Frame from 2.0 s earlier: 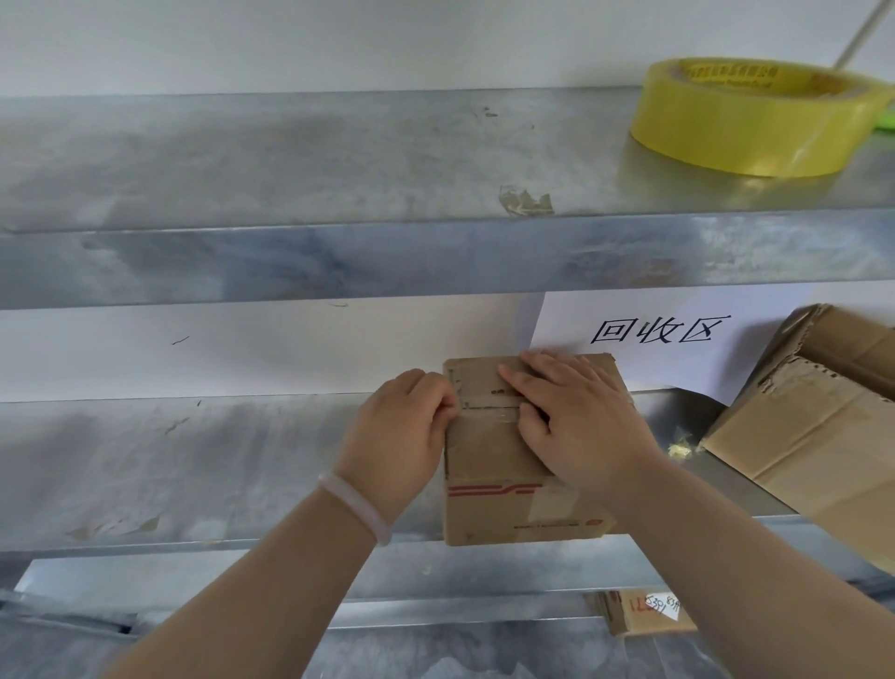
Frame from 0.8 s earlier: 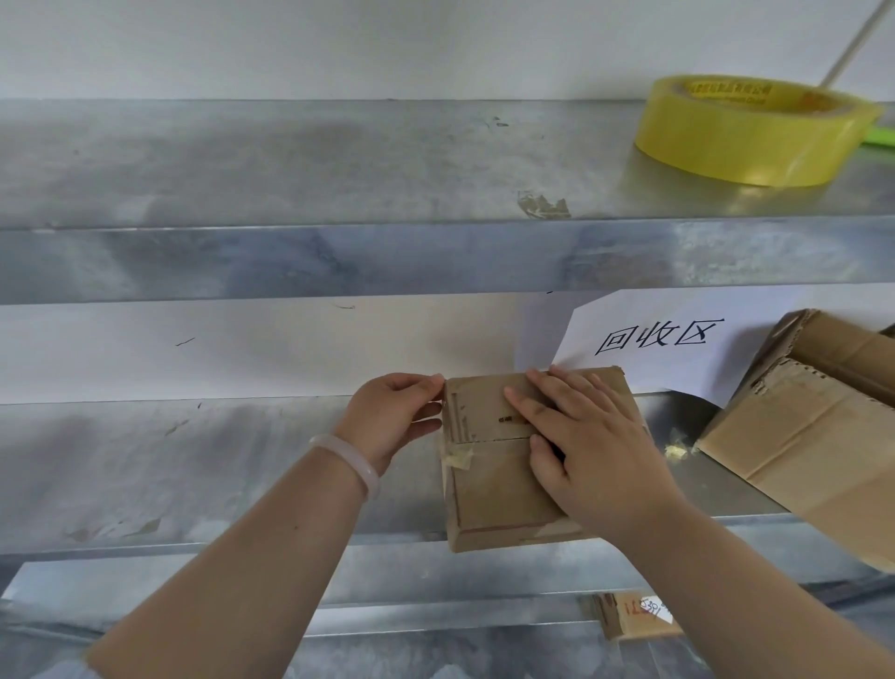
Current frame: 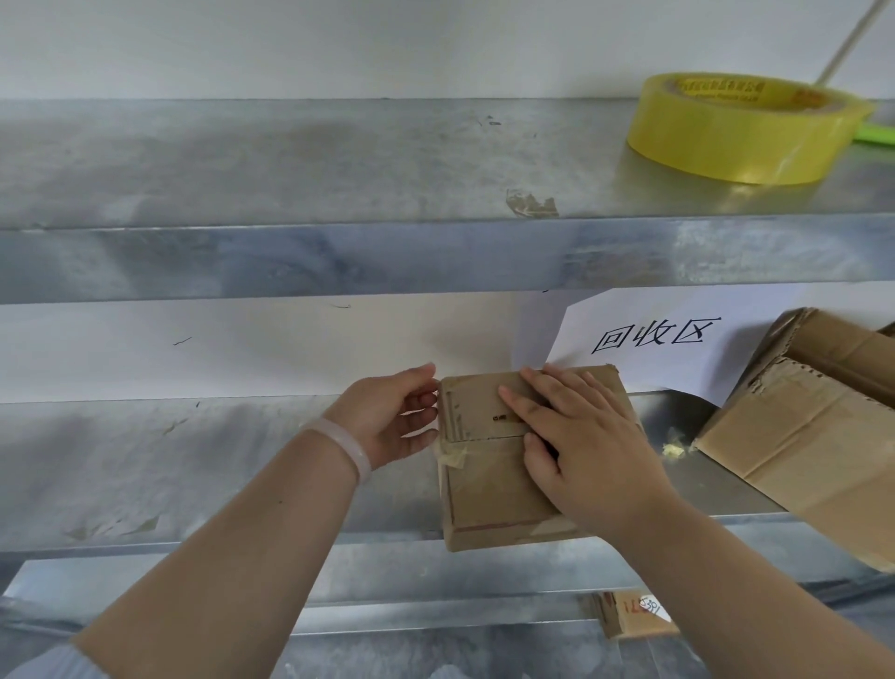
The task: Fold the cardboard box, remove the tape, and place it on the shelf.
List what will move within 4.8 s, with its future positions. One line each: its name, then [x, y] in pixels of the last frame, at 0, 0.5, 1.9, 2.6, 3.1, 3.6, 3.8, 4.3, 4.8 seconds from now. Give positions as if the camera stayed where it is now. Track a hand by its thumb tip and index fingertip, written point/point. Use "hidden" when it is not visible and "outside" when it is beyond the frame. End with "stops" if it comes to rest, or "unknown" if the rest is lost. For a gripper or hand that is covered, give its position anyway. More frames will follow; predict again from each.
strip of clear packing tape: [470, 441] [470, 441] [459, 413] [458, 413] [458, 416] [460, 420] [457, 420] [468, 412] [458, 414]
left hand: [442, 374]/[441, 388] [432, 366]/[438, 377] [452, 388]/[444, 377] [435, 399]/[438, 400] [452, 386]/[457, 383] [456, 423]/[456, 420] [457, 403]/[446, 418] [460, 395]/[461, 409] [462, 393]/[452, 396]
right hand: [528, 430]/[509, 394] [526, 424]/[506, 390] [522, 410]/[499, 377] [523, 407]/[499, 376] [520, 411]/[499, 381] [512, 411]/[495, 378] [496, 427]/[489, 372] [497, 425]/[486, 369] [457, 428]/[456, 393]

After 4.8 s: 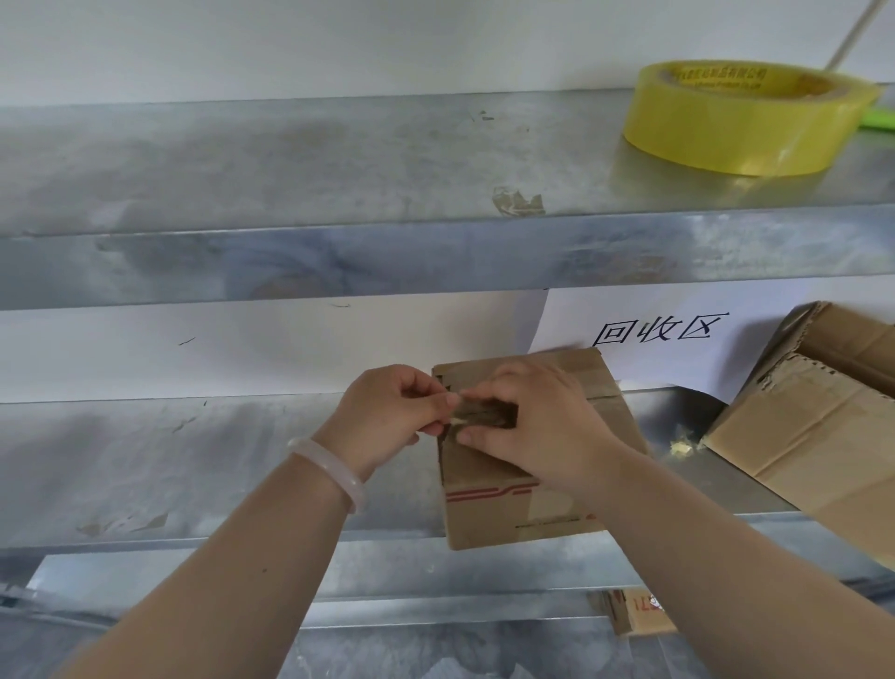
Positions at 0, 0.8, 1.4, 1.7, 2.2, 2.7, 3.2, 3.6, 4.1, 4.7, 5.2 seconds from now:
strip of clear packing tape: [456, 413] [470, 392] [500, 400] [508, 406] [551, 390] [522, 402] [539, 398] [542, 398] [577, 393] [562, 405] [606, 391]
left hand: [461, 392]/[451, 395] [459, 434]/[457, 414] [474, 415]/[481, 395] [484, 411]/[483, 384] [487, 406]/[500, 390] [492, 417]/[511, 408] [489, 421]/[509, 409] [492, 418]/[512, 407] [486, 415]/[508, 400] [490, 415]/[512, 402] [496, 409]/[510, 406]
right hand: [455, 427]/[456, 392] [473, 393]/[481, 401] [512, 387]/[508, 381] [498, 414]/[515, 410] [567, 379]/[566, 370] [520, 406]/[527, 403] [559, 400]/[547, 399] [542, 403]/[545, 385] [591, 384]/[605, 397] [561, 398]/[560, 386] [616, 390]/[610, 387]

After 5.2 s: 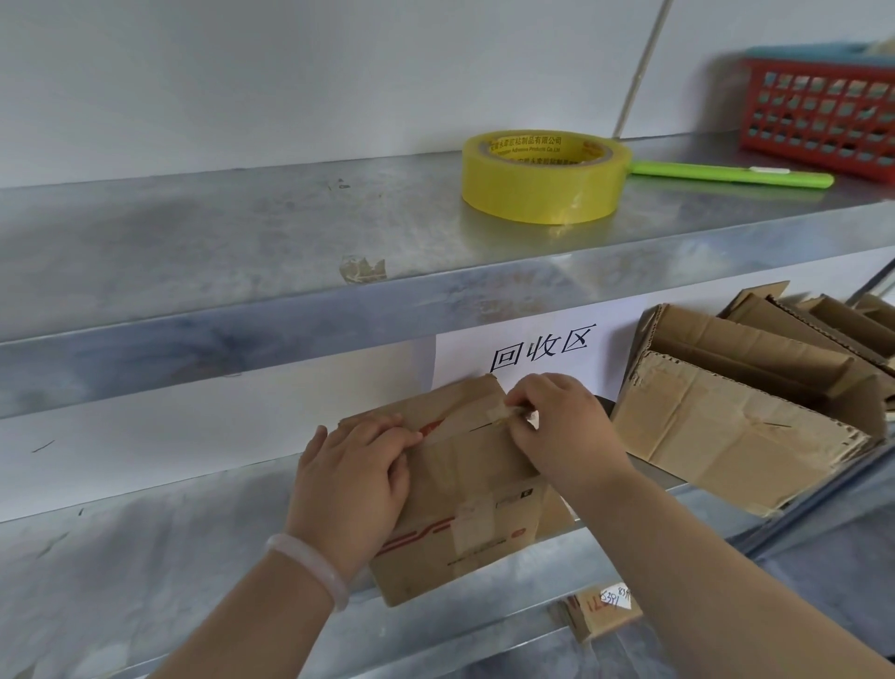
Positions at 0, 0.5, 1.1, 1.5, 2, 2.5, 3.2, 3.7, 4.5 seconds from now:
small cardboard box with red stripes and shipping label: [453, 487] [457, 488] [462, 486] [465, 482] [467, 477] [474, 473] [480, 473] [481, 470] [454, 474]
strip of clear packing tape: [503, 413] [503, 421] [530, 400] [517, 406] [529, 410] [535, 408] [539, 413] [570, 424] hidden
left hand: [403, 451]/[420, 445] [455, 452]/[429, 427] [452, 452]/[433, 420] [453, 451]/[433, 416] [453, 450]/[429, 427] [455, 449]/[431, 425] [457, 451]/[433, 424] [457, 449]/[434, 421] [379, 443]/[352, 440]
right hand: [511, 410]/[507, 408] [497, 414]/[507, 418] [538, 397]/[533, 384] [515, 411]/[513, 391] [523, 416]/[536, 416] [533, 416]/[523, 418] [518, 442]/[522, 440] [581, 432]/[580, 427] [514, 417]/[507, 401]

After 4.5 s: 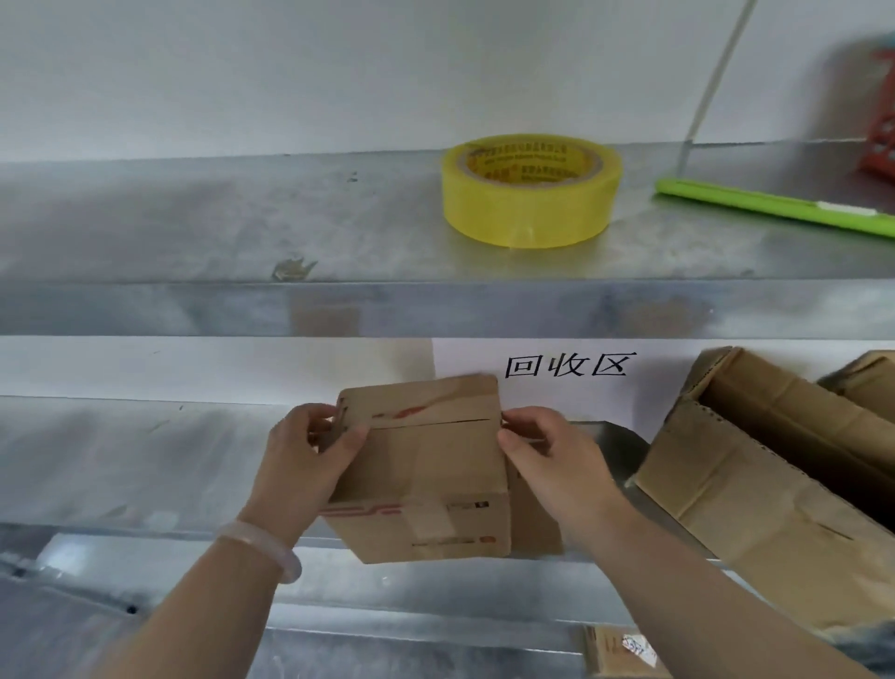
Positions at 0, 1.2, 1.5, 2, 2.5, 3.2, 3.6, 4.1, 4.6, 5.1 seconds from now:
small cardboard box with red stripes and shipping label: [424, 468] [429, 469] [428, 452] [424, 458] [425, 523] [377, 553] [329, 544] [345, 542] [333, 533] [283, 572]
left hand: [362, 419]/[345, 410] [425, 473]/[374, 385] [379, 425]/[375, 376] [261, 419]/[337, 419] [304, 455]/[332, 432] [328, 554]/[301, 499] [277, 550]/[271, 525] [297, 565]/[268, 496] [266, 539]/[239, 463] [254, 448]/[268, 413]
right hand: [498, 430]/[498, 412] [423, 477]/[483, 393] [478, 428]/[480, 381] [577, 379]/[511, 405] [504, 424]/[496, 418] [425, 537]/[450, 463] [380, 531]/[411, 459] [372, 537]/[403, 476] [371, 545]/[399, 473] [319, 550]/[348, 453]

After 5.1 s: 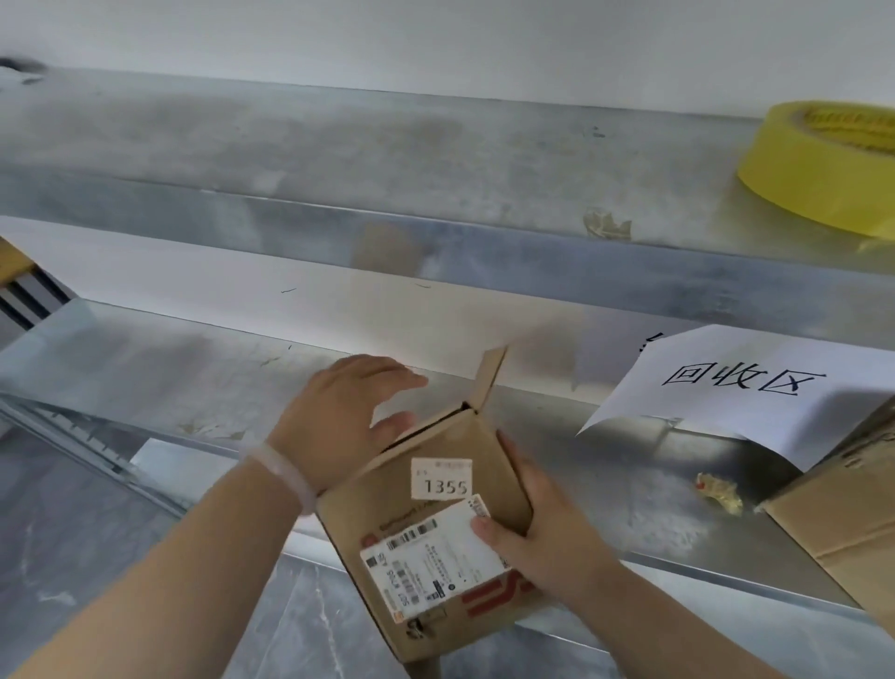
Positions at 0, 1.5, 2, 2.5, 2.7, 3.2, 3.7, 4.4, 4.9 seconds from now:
small cardboard box with red stripes and shipping label: [436, 532] [439, 491] [449, 509] [444, 491] [445, 493] [431, 507] [306, 511] [32, 431] [43, 382]
left hand: [416, 404]/[426, 371] [371, 357]/[385, 350] [440, 510]/[433, 446] [438, 496]/[438, 438] [426, 493]/[408, 439] [373, 521]/[330, 462] [235, 521]/[186, 464] outside [9, 381]/[1, 343]
right hand: [469, 518]/[497, 426] [496, 483]/[506, 450] [524, 486]/[554, 438] [482, 507]/[500, 457] [488, 508]/[519, 451] [502, 526]/[523, 462] [376, 511]/[407, 429] [98, 437]/[163, 370] [89, 397]/[159, 349]

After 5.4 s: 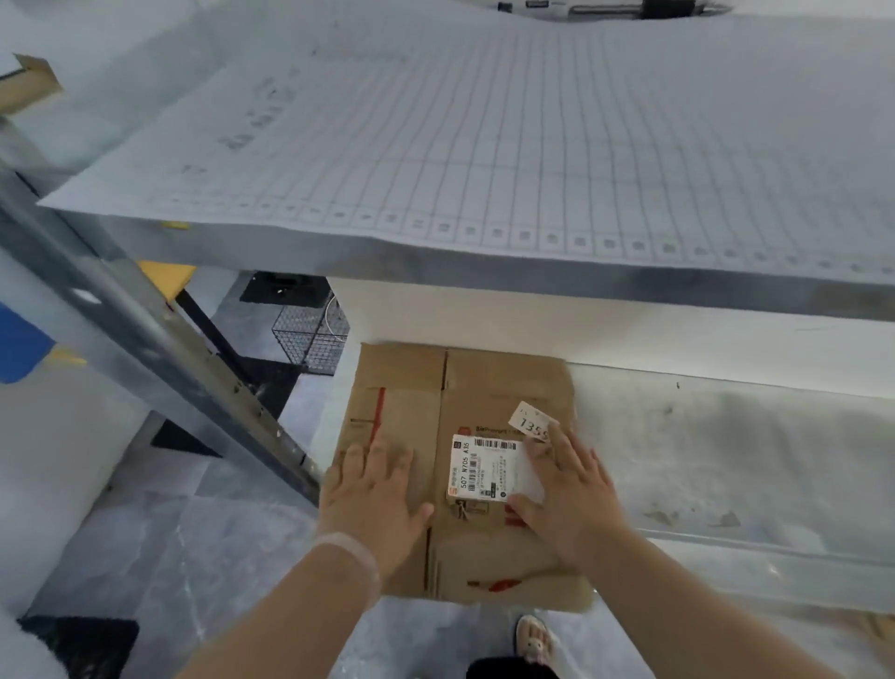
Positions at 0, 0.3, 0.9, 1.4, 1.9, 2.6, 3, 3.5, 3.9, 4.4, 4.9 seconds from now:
left hand: [433, 493]/[409, 432] [429, 494]/[417, 429] [448, 488]/[440, 425] [752, 552]/[749, 471] outside outside outside outside outside outside outside
right hand: [505, 486]/[531, 422] [490, 502]/[534, 429] [516, 526]/[567, 451] [840, 623]/outside outside outside outside outside outside outside outside

